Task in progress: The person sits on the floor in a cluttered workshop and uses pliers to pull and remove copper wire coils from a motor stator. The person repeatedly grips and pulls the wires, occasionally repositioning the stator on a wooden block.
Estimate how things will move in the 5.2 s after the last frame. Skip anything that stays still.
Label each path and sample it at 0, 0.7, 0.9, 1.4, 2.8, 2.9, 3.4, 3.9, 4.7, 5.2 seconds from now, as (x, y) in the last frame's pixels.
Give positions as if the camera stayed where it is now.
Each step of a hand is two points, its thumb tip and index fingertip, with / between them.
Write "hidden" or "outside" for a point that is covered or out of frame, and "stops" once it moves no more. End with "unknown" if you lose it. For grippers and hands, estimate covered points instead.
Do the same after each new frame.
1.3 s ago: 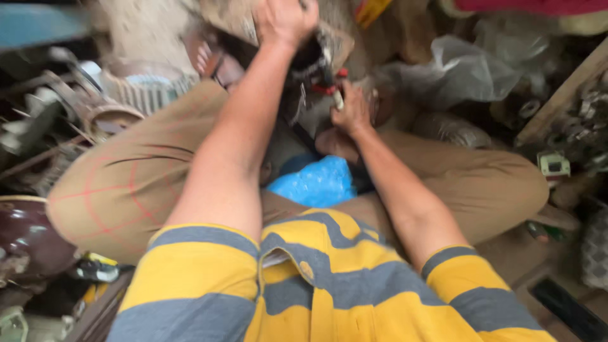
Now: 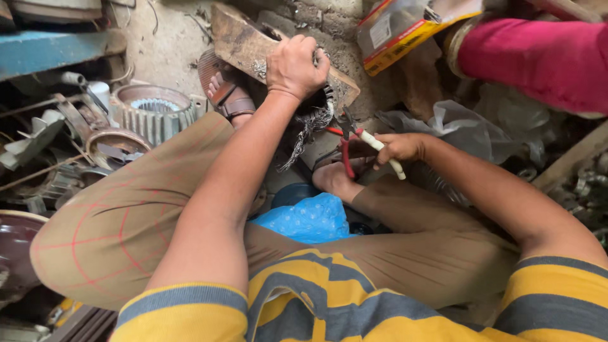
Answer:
pliers with red and white handles: (357, 141) (348, 142) (345, 145) (340, 149) (347, 275) (348, 260) (370, 258) outside stops
round slotted motor stator: (312, 95) (317, 97) (321, 100) (314, 86) (310, 64) (306, 67) (304, 70) (305, 94) (308, 155) (308, 155)
tangled bundle of coil wire: (308, 131) (312, 125) (319, 123) (317, 110) hidden hidden hidden (333, 150) (379, 200) (379, 188)
left hand: (321, 51)/(312, 54) (324, 54)/(316, 57) (328, 56)/(320, 58) (329, 47)/(318, 44) (326, 101)/(312, 70) (327, 99)/(315, 69) (322, 90)/(311, 70) (322, 130)/(355, 146) (385, 184)/(379, 212) (375, 163)/(414, 196)
right hand: (380, 165)/(352, 147) (370, 170)/(346, 166) (359, 169)/(346, 166) (332, 145)/(329, 132) (331, 145)/(334, 136) (334, 137)/(348, 126) (331, 144)/(346, 125) (346, 117)/(358, 96) (418, 212)/(428, 198) (422, 177)/(428, 165)

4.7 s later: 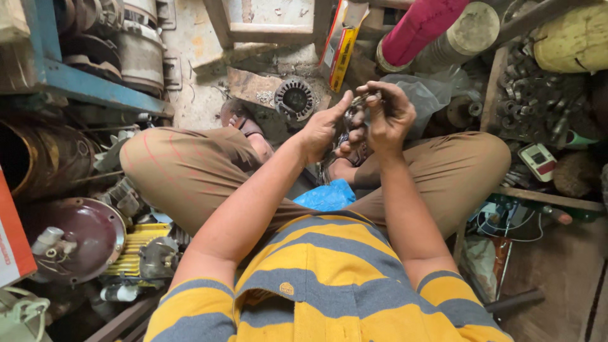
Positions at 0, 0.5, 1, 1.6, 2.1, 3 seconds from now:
tangled bundle of coil wire: (351, 116) (351, 114) (311, 110) (299, 102) (288, 81) (298, 85)
left hand: (346, 91)/(355, 122) (333, 79)/(375, 106) (299, 71)/(312, 92) (295, 64)/(296, 79) (230, 44)/(256, 63) (274, 46)/(292, 71)
right hand: (372, 95)/(375, 86) (368, 81)/(369, 75) (351, 101)/(355, 86) (333, 129)/(323, 116) (295, 96)/(309, 98) (316, 102)/(324, 89)

